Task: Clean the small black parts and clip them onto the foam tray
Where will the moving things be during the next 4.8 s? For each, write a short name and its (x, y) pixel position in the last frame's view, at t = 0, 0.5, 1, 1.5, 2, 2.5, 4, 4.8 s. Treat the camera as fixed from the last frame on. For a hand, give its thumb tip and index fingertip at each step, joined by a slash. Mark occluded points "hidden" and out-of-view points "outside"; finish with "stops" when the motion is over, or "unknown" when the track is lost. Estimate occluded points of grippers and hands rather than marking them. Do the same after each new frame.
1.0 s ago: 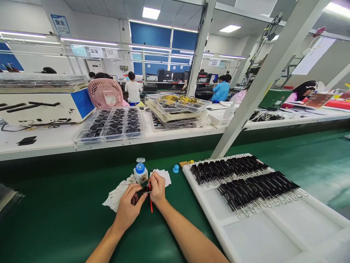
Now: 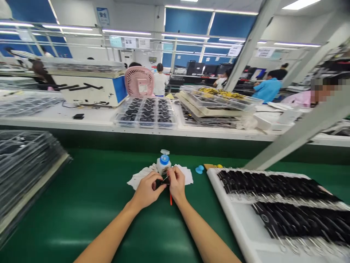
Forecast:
right hand: (170, 167)/(170, 177) (168, 169)/(168, 175) (170, 169)/(170, 176) (171, 168)/(170, 177) (171, 168)/(169, 176) (173, 165)/(169, 174) (174, 163)/(168, 170) (171, 165)/(165, 176)

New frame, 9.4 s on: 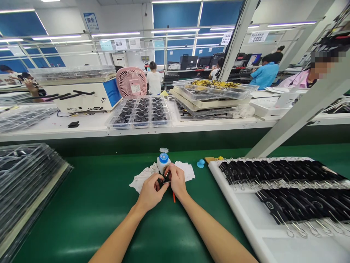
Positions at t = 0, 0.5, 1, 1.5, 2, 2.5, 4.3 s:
left hand: (167, 183)/(164, 183) (167, 183)/(164, 183) (167, 183)/(164, 182) (167, 176)/(165, 173) (162, 174)/(163, 174) (166, 178)/(164, 176) (167, 177)/(166, 183)
right hand: (171, 163)/(166, 175) (171, 163)/(165, 175) (171, 163)/(166, 175) (169, 168)/(168, 172) (164, 170)/(165, 171) stops

